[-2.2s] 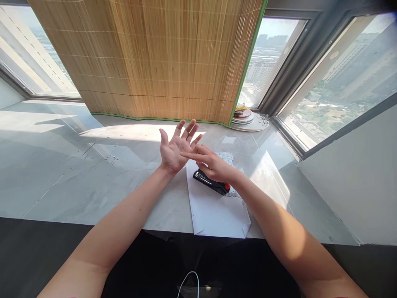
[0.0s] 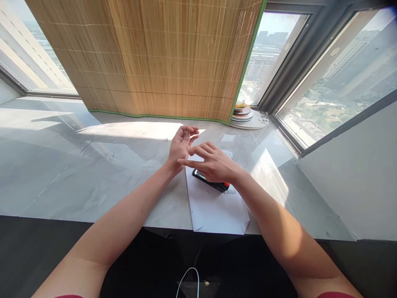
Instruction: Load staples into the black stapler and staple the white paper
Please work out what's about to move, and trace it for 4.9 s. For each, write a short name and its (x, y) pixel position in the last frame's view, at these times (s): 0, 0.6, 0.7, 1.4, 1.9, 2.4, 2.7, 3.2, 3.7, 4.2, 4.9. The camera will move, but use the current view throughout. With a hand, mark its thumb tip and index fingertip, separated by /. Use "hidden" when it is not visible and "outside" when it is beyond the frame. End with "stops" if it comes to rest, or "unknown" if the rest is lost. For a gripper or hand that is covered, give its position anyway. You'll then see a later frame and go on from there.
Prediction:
black stapler: (210, 181) (210, 181) (210, 181) (209, 172) (228, 153) (229, 157) (243, 163) (233, 165) (231, 170) (225, 167) (220, 169)
white paper with writing: (216, 197) (216, 197) (216, 197) (213, 187) (203, 172) (203, 174) (200, 171) (195, 167) (196, 166) stops
left hand: (191, 129)/(192, 133) (192, 129)/(193, 133) (191, 129)/(192, 133) (192, 150)/(193, 150) (184, 138)/(188, 141) (201, 156)/(204, 150) (200, 154)/(202, 148) (216, 179)/(222, 160) (219, 176)/(224, 160) (219, 178)/(219, 152) (222, 175)/(219, 150)
right hand: (197, 165)/(177, 162) (197, 165)/(179, 166) (198, 165)/(184, 169) (204, 174)/(209, 171) (225, 153)/(223, 147) (220, 157)/(219, 153) (232, 167)/(238, 164) (221, 173)/(229, 168) (208, 151)/(210, 160) (209, 142)/(211, 153) (209, 149)/(209, 156)

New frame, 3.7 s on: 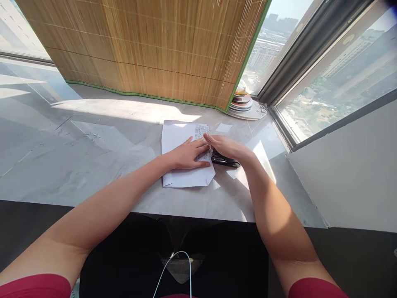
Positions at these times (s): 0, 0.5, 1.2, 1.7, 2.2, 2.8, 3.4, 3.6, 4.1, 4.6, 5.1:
black stapler: (224, 159) (217, 156) (212, 158) (211, 157) (212, 157) (217, 153) (229, 143) (227, 126) (204, 129) (196, 139) (198, 142)
white paper with writing: (187, 154) (189, 157) (189, 156) (190, 156) (190, 156) (189, 155) (189, 155) (190, 155) (196, 161) stops
left hand: (210, 165)/(217, 149) (210, 167)/(213, 141) (213, 164)/(213, 139) (214, 164)/(214, 143) (212, 164)/(215, 143) (212, 163)/(211, 140) (202, 155)/(206, 140) (203, 155)/(206, 140) (185, 136)/(189, 129) (176, 112)/(185, 121) (170, 109)/(183, 118)
right hand: (201, 138)/(203, 148) (204, 129)/(205, 140) (203, 136)/(202, 144) (203, 138)/(201, 144) (200, 140)/(200, 142) (203, 133)/(206, 144) (227, 145)/(232, 142) (223, 129)/(228, 130) (201, 130)/(204, 131) (193, 144)/(197, 140) (214, 143)/(204, 141)

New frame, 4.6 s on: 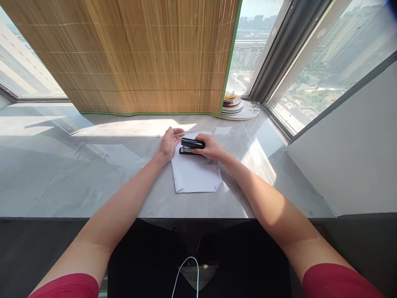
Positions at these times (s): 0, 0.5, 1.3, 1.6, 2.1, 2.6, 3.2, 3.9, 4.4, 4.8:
black stapler: (193, 146) (195, 148) (195, 147) (195, 147) (194, 148) (193, 138) (199, 139) (197, 145) stops
left hand: (172, 125)/(182, 131) (166, 123)/(179, 129) (162, 128)/(173, 126) stops
right hand: (191, 150)/(195, 147) (210, 147)/(201, 146) (208, 147)/(198, 143) (206, 146)/(198, 144) (196, 153)/(196, 148) (196, 143)/(191, 139) (197, 144)/(202, 141) (189, 149)/(185, 137) (186, 149)/(182, 142) (194, 139)/(193, 135)

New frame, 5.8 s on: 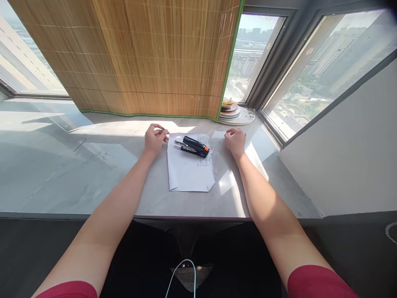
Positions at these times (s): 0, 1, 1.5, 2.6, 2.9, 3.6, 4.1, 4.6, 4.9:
black stapler: (195, 147) (192, 145) (193, 145) (193, 146) (201, 144) (185, 148) (224, 159) (219, 160) (176, 156)
white paper with writing: (190, 164) (190, 164) (190, 164) (190, 164) (190, 164) (191, 166) (226, 180) (223, 176) (181, 172)
small strips of staples: (166, 132) (175, 134) (177, 139) hidden hidden hidden hidden hidden hidden
left hand: (169, 130)/(163, 129) (176, 132)/(178, 133) (179, 134)/(180, 136) (184, 146)/(185, 144) (185, 147)/(186, 145) (168, 126)/(167, 132) (164, 125)/(156, 139) (144, 119)/(145, 137) (140, 119)/(142, 138)
right hand: (228, 134)/(225, 134) (191, 148)/(190, 136) (190, 148)/(190, 144) (191, 148)/(191, 146) (199, 145)/(197, 141) (182, 149)/(182, 144) (225, 160)/(223, 155) (210, 144)/(213, 136) (174, 141)/(176, 133)

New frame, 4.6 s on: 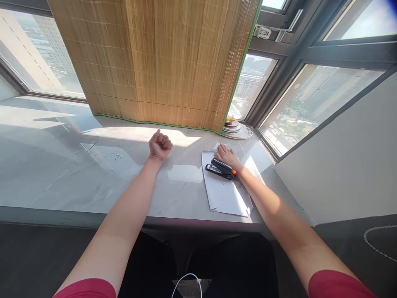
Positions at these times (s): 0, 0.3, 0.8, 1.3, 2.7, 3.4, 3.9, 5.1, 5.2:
black stapler: (221, 169) (181, 162) (173, 165) (203, 167) (203, 160) (207, 157) (207, 157) (208, 152) (209, 146)
white paper with writing: (226, 184) (186, 177) (179, 180) (209, 184) stops
left hand: (160, 127)/(158, 143) (156, 126)/(155, 143) (150, 125)/(150, 142) (191, 147)/(187, 150) (187, 152)/(190, 153) (187, 150)/(190, 146) (182, 139)/(182, 141) (179, 134)/(181, 142) (179, 132)/(184, 144)
right hand: (214, 153)/(216, 147) (181, 149)/(183, 142) (174, 150)/(180, 139) (202, 153)/(207, 143) (203, 164)/(202, 161) (221, 152)/(213, 149) (218, 157)/(210, 153) (205, 156)/(205, 153) (207, 150)/(205, 146)

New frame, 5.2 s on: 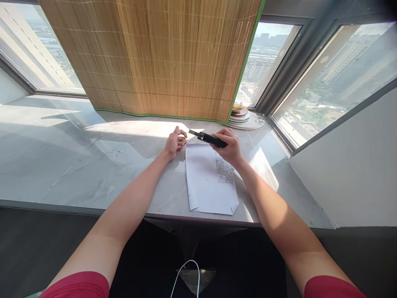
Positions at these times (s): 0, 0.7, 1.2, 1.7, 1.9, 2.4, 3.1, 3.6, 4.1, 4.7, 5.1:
black stapler: (212, 139) (211, 140) (205, 159) (205, 159) (205, 159) (205, 159) (205, 159) (202, 155) (209, 147) (208, 147) (218, 146)
small strips of staples: hidden hidden hidden hidden hidden (209, 133) (241, 138) stops
small strips of staples: (173, 137) (173, 137) (173, 137) (173, 137) (173, 137) hidden hidden hidden (193, 141) hidden hidden
left hand: (179, 124)/(185, 137) (182, 129)/(184, 135) (194, 138)/(197, 134) (201, 146)/(204, 133) (202, 147)/(206, 134) (193, 138)/(195, 130) (176, 138)/(177, 138) (182, 134)/(182, 137) (195, 143)/(195, 139) (197, 150)/(199, 146) (198, 149)/(199, 144)
right hand: (210, 143)/(208, 138) (207, 144)/(207, 140) (203, 152)/(199, 147) (199, 154)/(192, 143) (199, 152)/(192, 143) (213, 140)/(209, 135) (236, 136)/(234, 135) (201, 161)/(198, 153) (205, 151)/(205, 143) (205, 151)/(204, 143) (212, 150)/(212, 142)

